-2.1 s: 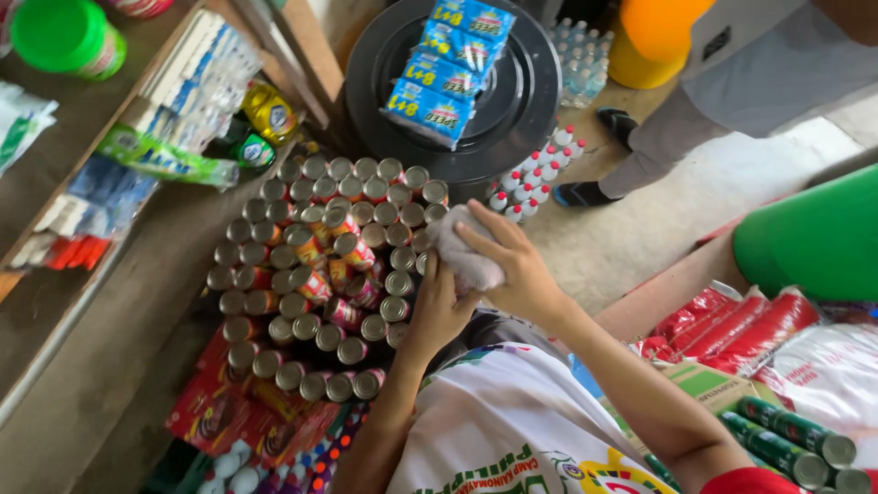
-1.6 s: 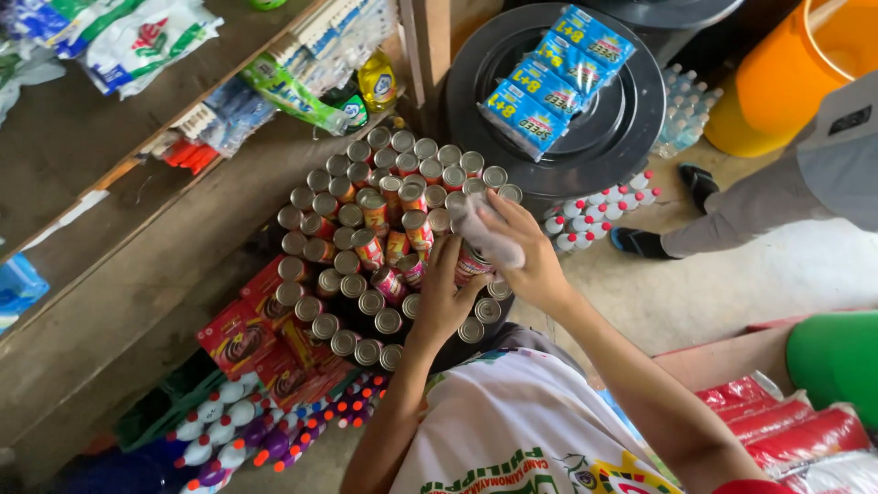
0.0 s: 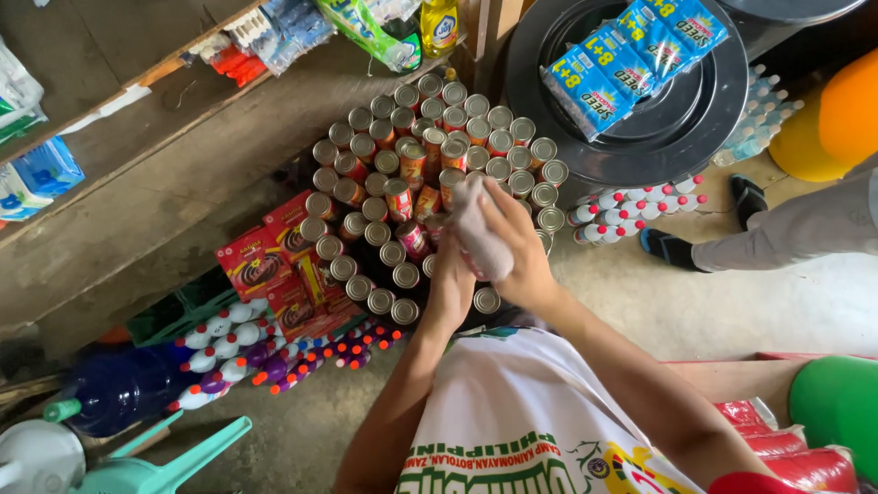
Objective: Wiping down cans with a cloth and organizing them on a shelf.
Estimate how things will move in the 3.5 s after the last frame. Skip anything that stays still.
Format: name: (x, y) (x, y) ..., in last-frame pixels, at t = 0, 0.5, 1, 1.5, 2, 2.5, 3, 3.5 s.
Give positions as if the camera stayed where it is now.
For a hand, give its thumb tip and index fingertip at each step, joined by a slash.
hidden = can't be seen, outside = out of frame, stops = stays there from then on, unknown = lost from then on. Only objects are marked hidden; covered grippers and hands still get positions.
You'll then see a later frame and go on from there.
grey wiping cloth: (479, 233) (466, 251) (440, 284) (415, 322) (407, 306) (461, 229) (511, 199) (491, 200)
pink-labelled can: (462, 244) (451, 243) (437, 241) (390, 276) (409, 316) (450, 281) (465, 215) (445, 230)
left hand: (448, 237)/(464, 213) (498, 251)/(478, 214) (462, 277)/(464, 237) (379, 279)/(397, 256) (438, 337)/(411, 274) (477, 301)/(446, 251) (481, 222)/(440, 190) (431, 231)/(412, 212)
right hand: (474, 248)/(477, 198) (467, 278)/(463, 233) (442, 309)/(437, 274) (409, 344)/(411, 283) (420, 339)/(394, 307) (472, 228)/(452, 227) (511, 209)/(511, 185) (492, 228)/(475, 194)

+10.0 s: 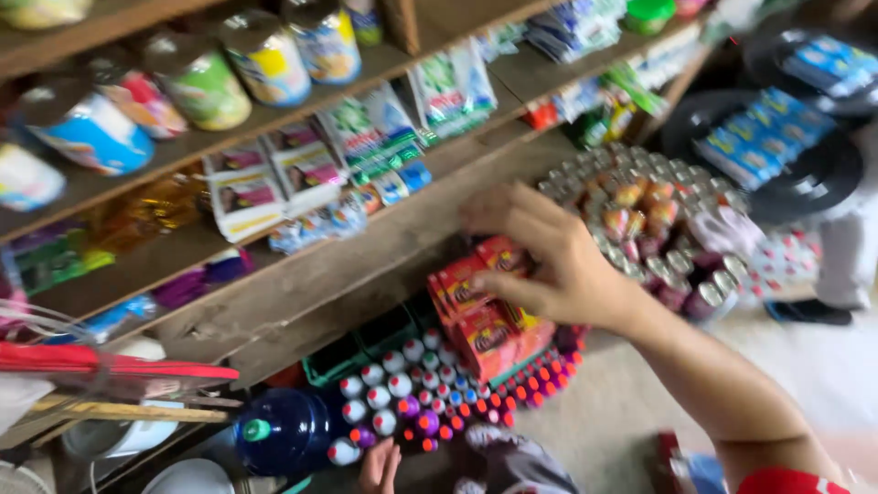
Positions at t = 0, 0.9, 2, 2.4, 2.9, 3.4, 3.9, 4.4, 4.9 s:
grey wiping cloth: (722, 229) (722, 229) (722, 229) (722, 229) (759, 264) (817, 246) (776, 243) (745, 249) (779, 225)
pink-labelled can: hidden hidden hidden hidden hidden hidden (745, 267) (801, 228) (831, 177)
left hand: (400, 485)/(398, 470) (757, 453)/(744, 437) (753, 224)/(765, 198) (748, 212)/(753, 201) (859, 165)/(843, 154) (785, 228)/(769, 223) (755, 278)/(737, 253) (808, 226)/(778, 219) (823, 162)/(802, 166)
right hand: (476, 279)/(470, 226) (871, 461)/(870, 436) outside outside (863, 208)/(845, 213) outside/(864, 191) (873, 177)/(846, 183) (853, 205)/(829, 206) outside/(858, 158)

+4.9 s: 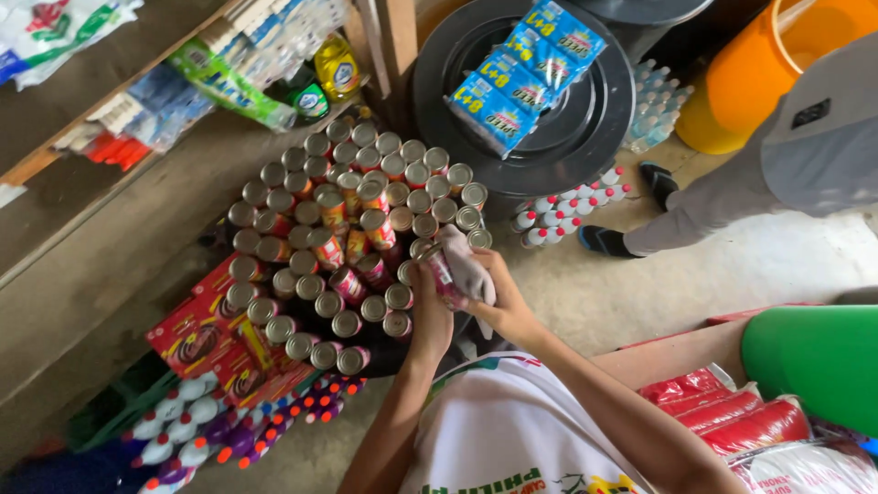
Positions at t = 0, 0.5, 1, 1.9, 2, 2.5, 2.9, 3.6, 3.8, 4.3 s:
grey wiping cloth: (468, 270) (438, 283) (453, 293) (442, 295) (439, 309) (446, 324) (449, 297) (482, 242) (483, 233) (476, 274)
pink-labelled can: (443, 274) (415, 258) (429, 236) (424, 244) (424, 249) (432, 259) (424, 248) (450, 256) (445, 253) (448, 241)
left hand: (422, 265)/(428, 248) (429, 263)/(419, 240) (400, 254)/(460, 233) (456, 275)/(442, 237) (433, 266)/(437, 241) (442, 256)/(449, 236) (470, 277)/(437, 234) (464, 274)/(454, 246) (474, 273)/(439, 226) (454, 258)/(432, 213)
right hand: (464, 294)/(466, 253) (449, 307)/(432, 251) (445, 317)/(442, 270) (453, 320)/(433, 262) (440, 337)/(420, 304) (456, 354)/(419, 334) (453, 316)/(444, 279) (481, 290)/(480, 220) (483, 257)/(472, 204) (497, 293)/(457, 255)

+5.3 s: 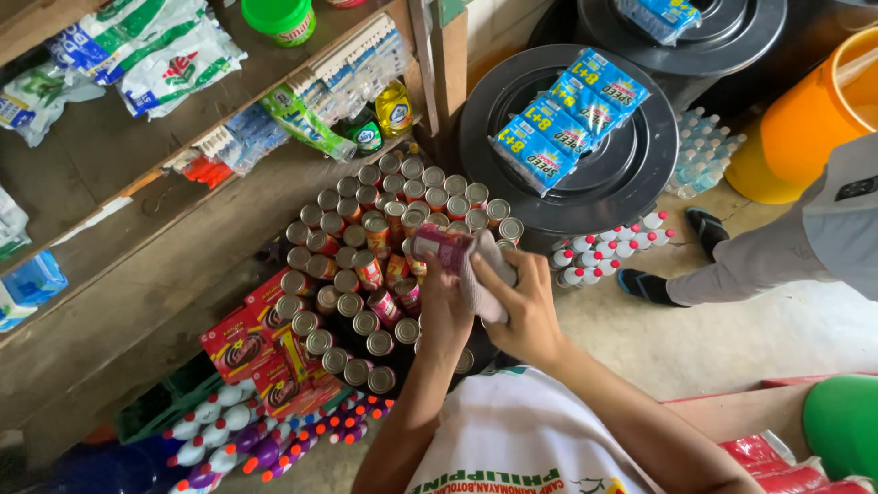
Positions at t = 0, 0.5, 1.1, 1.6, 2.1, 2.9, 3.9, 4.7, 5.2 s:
grey wiping cloth: (486, 279) (477, 287) (469, 316) (574, 284) (506, 271) (469, 242) (469, 242) hidden hidden
pink-labelled can: (443, 248) (421, 276) (406, 303) (436, 319) (487, 319) (458, 304) outside outside outside
left hand: (424, 256)/(457, 236) (393, 278)/(422, 259) (384, 307)/(401, 287) (408, 320)/(432, 301) (432, 300)/(479, 290) (438, 331)/(427, 310) outside outside outside
right hand: (489, 311)/(475, 260) (474, 330)/(459, 285) (449, 371)/(431, 333) (545, 303)/(549, 282) (505, 284)/(508, 260) (456, 279)/(442, 302) outside outside outside

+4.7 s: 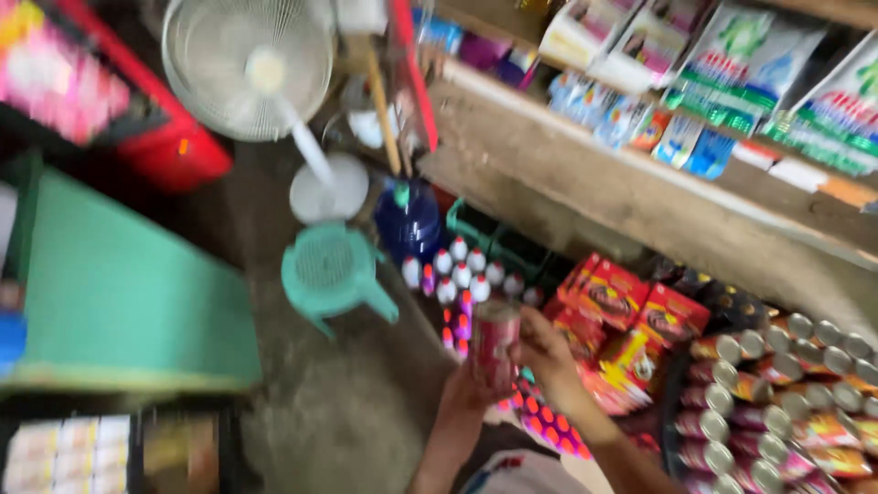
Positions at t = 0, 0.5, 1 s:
pink-labelled can: (494, 346) (492, 233) (504, 171)
left hand: (487, 375)/(490, 344) (468, 263)/(486, 239) (465, 177)/(505, 188)
right hand: (513, 348)/(505, 312) (490, 252)/(503, 213) (499, 195)/(511, 174)

